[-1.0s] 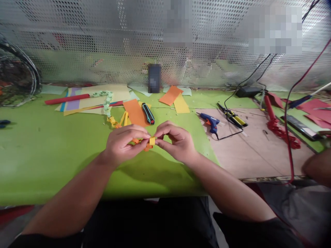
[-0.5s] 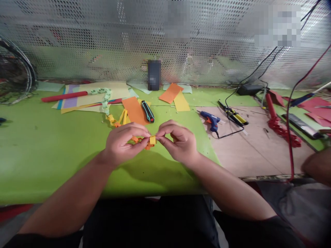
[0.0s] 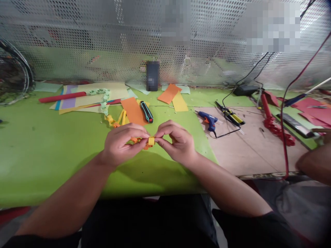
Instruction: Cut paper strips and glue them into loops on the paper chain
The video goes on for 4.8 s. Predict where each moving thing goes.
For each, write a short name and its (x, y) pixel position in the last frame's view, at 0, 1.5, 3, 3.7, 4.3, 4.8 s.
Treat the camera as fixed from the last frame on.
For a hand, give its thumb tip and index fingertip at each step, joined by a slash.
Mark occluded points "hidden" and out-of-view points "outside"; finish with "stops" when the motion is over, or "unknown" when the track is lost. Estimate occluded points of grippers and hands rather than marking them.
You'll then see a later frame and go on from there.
left hand: (148, 138)/(150, 138) (150, 147)/(152, 144) (149, 142)/(154, 139) stops
right hand: (153, 140)/(156, 138) (159, 149)/(156, 149) (156, 143)/(154, 142) (157, 143)/(155, 137) (165, 141)/(169, 122) (165, 129)/(168, 129)

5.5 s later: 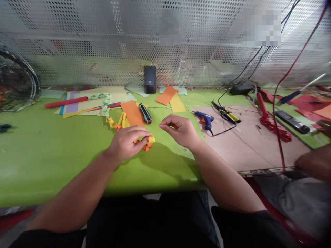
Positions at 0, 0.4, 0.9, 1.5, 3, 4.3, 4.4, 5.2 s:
orange, yellow and green paper chain: (118, 128) (127, 136) (94, 126) (93, 125) (128, 138) (118, 134) stops
yellow paper strip: (124, 120) (124, 120) (124, 120) (116, 122) (153, 134) (138, 136) (138, 136) (145, 131)
left hand: (148, 138)/(152, 136) (133, 125)/(134, 124) (49, 91)/(53, 96) (81, 98)/(82, 99) (142, 127)/(140, 123) (142, 124)/(138, 123) (142, 124)/(138, 123) (142, 130)/(148, 127)
right hand: (160, 125)/(162, 127) (163, 122)/(166, 130) (157, 125)/(160, 127) (123, 122)/(127, 125) (148, 131)/(148, 133) (142, 142)/(136, 141) (142, 143)/(137, 142) (143, 133)/(150, 136)

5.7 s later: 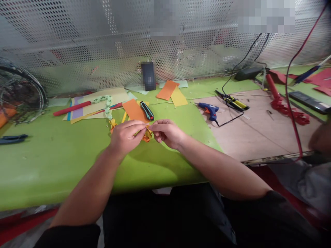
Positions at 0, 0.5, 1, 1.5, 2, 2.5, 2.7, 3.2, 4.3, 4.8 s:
blue hot glue gun: (209, 109) (210, 109) (216, 79) (175, 106) (169, 116) (165, 119) (165, 120) (166, 122) (205, 109) (206, 109)
yellow paper strip: (148, 129) (147, 127) (145, 126) (144, 125) (143, 124) (145, 127) (145, 127) (144, 126) (147, 130) (154, 132)
left hand: (145, 129)/(149, 128) (142, 126)/(144, 127) (142, 125)/(143, 126) (141, 125)/(142, 126) (140, 123)/(141, 126) (142, 125)/(143, 128) (142, 125)/(143, 127) (141, 124)/(143, 127) (146, 129)/(147, 130) (155, 132)/(155, 134)
right hand: (145, 129)/(153, 131) (209, 110)/(219, 114) (211, 97)/(216, 94) (175, 119)/(169, 118) (169, 120)/(166, 129) (164, 125)/(166, 134) (163, 126)/(169, 135) (161, 129)/(170, 137) (206, 107)/(215, 112) (159, 134)/(152, 126)

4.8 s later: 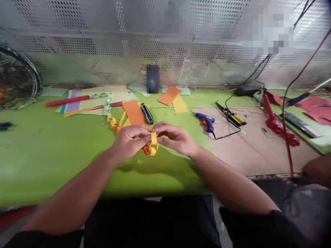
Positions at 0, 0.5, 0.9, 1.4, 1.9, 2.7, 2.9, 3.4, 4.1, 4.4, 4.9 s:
yellow paper strip: (154, 138) (154, 139) (155, 141) (156, 145) (157, 143) (157, 144) (157, 146) (153, 138) (157, 139) (156, 140) (158, 135)
left hand: (154, 138)/(154, 140) (156, 140)/(155, 137) (155, 139)/(155, 138) (156, 142)/(157, 142) (153, 141)/(161, 140) (156, 143)/(160, 142) (157, 144)/(160, 144) (147, 135)/(152, 133) (151, 139)/(156, 138) (153, 139)/(157, 138) (153, 138)/(159, 135)
right hand: (158, 141)/(152, 132) (158, 142)/(153, 133) (158, 142)/(152, 136) (157, 147)/(153, 140) (157, 143)/(156, 140) (159, 144)/(157, 140) (159, 144)/(156, 143) (165, 127)/(167, 130) (157, 133)/(159, 139) stops

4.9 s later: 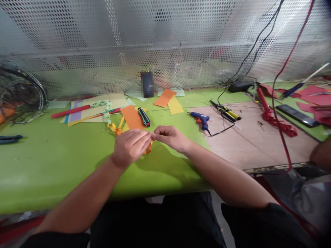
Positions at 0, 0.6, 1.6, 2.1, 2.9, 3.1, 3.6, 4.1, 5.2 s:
orange, yellow and green paper chain: (119, 132) (121, 136) (146, 128) (129, 122) (119, 139) (108, 138) (91, 136) (104, 134) (96, 139)
yellow paper strip: (153, 136) (156, 130) (198, 105) (188, 110) (151, 150) (141, 143) (114, 125) (89, 122) (126, 127)
yellow paper strip: (122, 123) (122, 123) (122, 123) (122, 123) (122, 123) (122, 123) (122, 126) (123, 128) (149, 130)
left hand: (148, 139)/(154, 136) (154, 144)/(154, 136) (132, 135)/(133, 129) (102, 125)/(103, 121) (129, 147)/(126, 120) (159, 154)/(159, 134) (109, 122)/(116, 115) (75, 117)/(90, 115) (124, 128)/(125, 122)
right hand: (150, 136)/(155, 140) (159, 128)/(160, 133) (204, 103)/(202, 109) (189, 112)/(192, 113) (153, 152)/(155, 150) (150, 146)/(153, 146) (132, 112)/(136, 115) (127, 124)/(124, 125) (148, 129)/(151, 131)

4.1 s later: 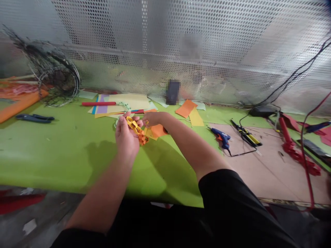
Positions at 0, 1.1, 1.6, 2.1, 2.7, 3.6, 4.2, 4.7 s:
yellow paper strip: (129, 121) (164, 133) (168, 137) (166, 133) hidden hidden hidden hidden
yellow paper strip: (145, 130) (188, 142) (182, 145) (176, 142) (169, 146) (177, 148) (176, 147) (173, 144)
left hand: (121, 115)/(130, 114) (164, 135)/(162, 127) (169, 140)/(167, 131) (170, 136)/(167, 135) (168, 138)/(165, 137) (171, 145)/(176, 143) (170, 144)/(172, 145) (169, 143)/(169, 144)
right hand: (148, 126)/(145, 126) (183, 139)/(182, 140) (178, 145)/(177, 146) (173, 146)/(175, 141) (172, 155)/(167, 155) (174, 147)/(180, 148) (182, 143)/(186, 146) (216, 140)/(227, 140)

